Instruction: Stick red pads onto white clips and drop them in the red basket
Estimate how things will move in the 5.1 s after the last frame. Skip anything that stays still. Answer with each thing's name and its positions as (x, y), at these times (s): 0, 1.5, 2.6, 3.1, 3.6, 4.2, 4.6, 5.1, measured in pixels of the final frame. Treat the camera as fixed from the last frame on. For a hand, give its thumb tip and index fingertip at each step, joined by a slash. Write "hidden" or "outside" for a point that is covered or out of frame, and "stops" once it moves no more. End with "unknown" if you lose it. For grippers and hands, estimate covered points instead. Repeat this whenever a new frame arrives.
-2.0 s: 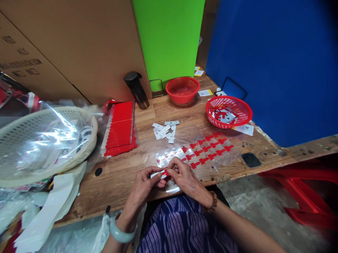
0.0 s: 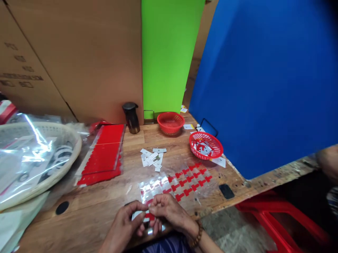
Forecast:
clear sheet of red pads: (180, 186) (180, 186) (175, 191) (167, 214) outside (163, 200) stops
white clip: hidden (151, 159) (115, 189) (112, 191) stops
left hand: (148, 210)/(147, 210) (147, 208)/(151, 197) (109, 186)/(112, 182) (114, 199)/(118, 198) unknown
right hand: (148, 212)/(150, 212) (156, 159)/(157, 159) (145, 250)/(138, 208) unknown

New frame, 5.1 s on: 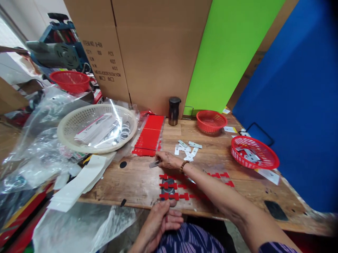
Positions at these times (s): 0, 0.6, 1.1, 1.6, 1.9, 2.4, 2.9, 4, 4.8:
clear sheet of red pads: (195, 188) (182, 181) (187, 180) (185, 182) (180, 179) stops
white clip: (155, 164) (205, 167) (197, 192) (192, 188) (191, 186) (202, 195) (199, 177) (207, 174) (205, 182)
left hand: (171, 199)/(176, 202) (154, 184)/(152, 187) (197, 190)/(191, 188) (192, 185)/(190, 185) (191, 183)/(188, 181) (209, 195)/(201, 193) (202, 179)/(200, 175) (212, 176)/(209, 171) (208, 184)/(208, 179)
right hand: (161, 164)/(158, 161) (211, 168)/(212, 169) (205, 191)/(205, 192) (212, 206)/(208, 190) (204, 200)/(201, 185) (212, 202)/(206, 195) (225, 193)/(220, 193) (220, 193)/(216, 194) (226, 192)/(228, 195)

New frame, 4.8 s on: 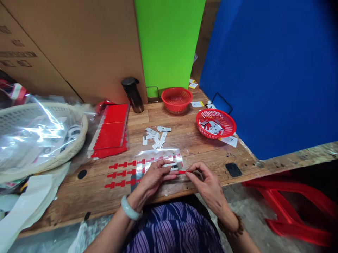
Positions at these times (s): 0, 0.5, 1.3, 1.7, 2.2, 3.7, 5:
white clip: (171, 167) (164, 177) (166, 177) (167, 177) (166, 177) (166, 175) (174, 167)
red adhesive pad: (182, 172) (169, 177) (172, 177) (172, 177) (172, 177) (172, 175) (181, 167)
left hand: (173, 169)/(173, 163) (166, 182)/(167, 171) (170, 182)/(169, 172) (171, 181)/(171, 173) (172, 179)/(169, 173) (170, 178)/(166, 171) (168, 173)/(167, 169)
right hand: (188, 172)/(190, 174) (177, 176)/(177, 180) (179, 176)/(178, 179) (179, 176)/(178, 179) (179, 176)/(178, 179) (179, 174)/(176, 176) (183, 162)/(185, 167)

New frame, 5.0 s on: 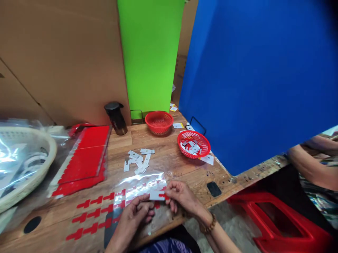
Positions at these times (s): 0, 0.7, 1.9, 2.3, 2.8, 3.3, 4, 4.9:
white clip: (145, 164) (139, 167) (151, 209) (153, 208) (149, 185) (151, 182) (152, 179) (149, 190)
left hand: (150, 204)/(150, 198) (144, 199)/(145, 196) (155, 205)/(155, 214) (156, 208)/(154, 210) (152, 186)/(151, 186) (158, 179)/(156, 179) (155, 182)/(154, 179) (152, 195)/(151, 186)
right hand: (166, 188)/(169, 193) (147, 167)/(143, 167) (158, 202)/(154, 197) (161, 203)/(158, 196) (168, 189)/(165, 189) (167, 187)/(164, 188) (168, 194)/(164, 197) (169, 194)/(171, 196)

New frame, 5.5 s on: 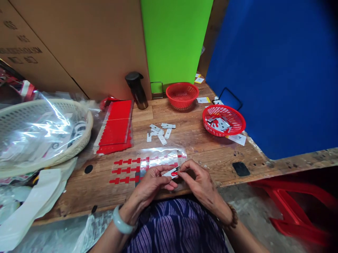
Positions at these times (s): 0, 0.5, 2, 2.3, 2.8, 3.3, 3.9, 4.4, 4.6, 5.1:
right hand: (182, 172)/(181, 175) (183, 173)/(182, 176) (181, 173)/(181, 175) (181, 173)/(180, 175) (182, 174)/(182, 177) (183, 171)/(182, 174) (183, 172)/(181, 173) (188, 164)/(185, 168) (181, 168)/(182, 174) (180, 165)/(180, 174)

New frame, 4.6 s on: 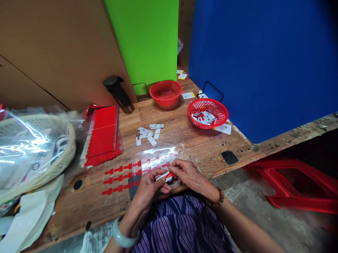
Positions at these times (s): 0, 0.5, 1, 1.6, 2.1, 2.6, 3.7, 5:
white clip: (164, 176) (162, 175) (173, 147) hidden hidden hidden hidden hidden
red adhesive pad: (171, 175) (169, 172) (178, 147) hidden hidden hidden hidden hidden
white clip: (156, 126) (156, 126) (156, 126) (156, 126) (159, 132) (156, 153) (169, 172) (168, 145)
left hand: (170, 177)/(169, 173) (168, 175)/(166, 171) (161, 166)/(160, 162) (164, 164)/(162, 160) (164, 163)/(162, 160) (155, 155)/(159, 155) (169, 171)/(170, 173) (171, 145)/(171, 143)
right hand: (171, 167)/(173, 173) (169, 164)/(171, 173) (180, 147)/(182, 149) (162, 127)/(161, 125) (162, 133)/(163, 133) (162, 157)/(159, 161) (174, 165)/(172, 161) (180, 151)/(178, 154)

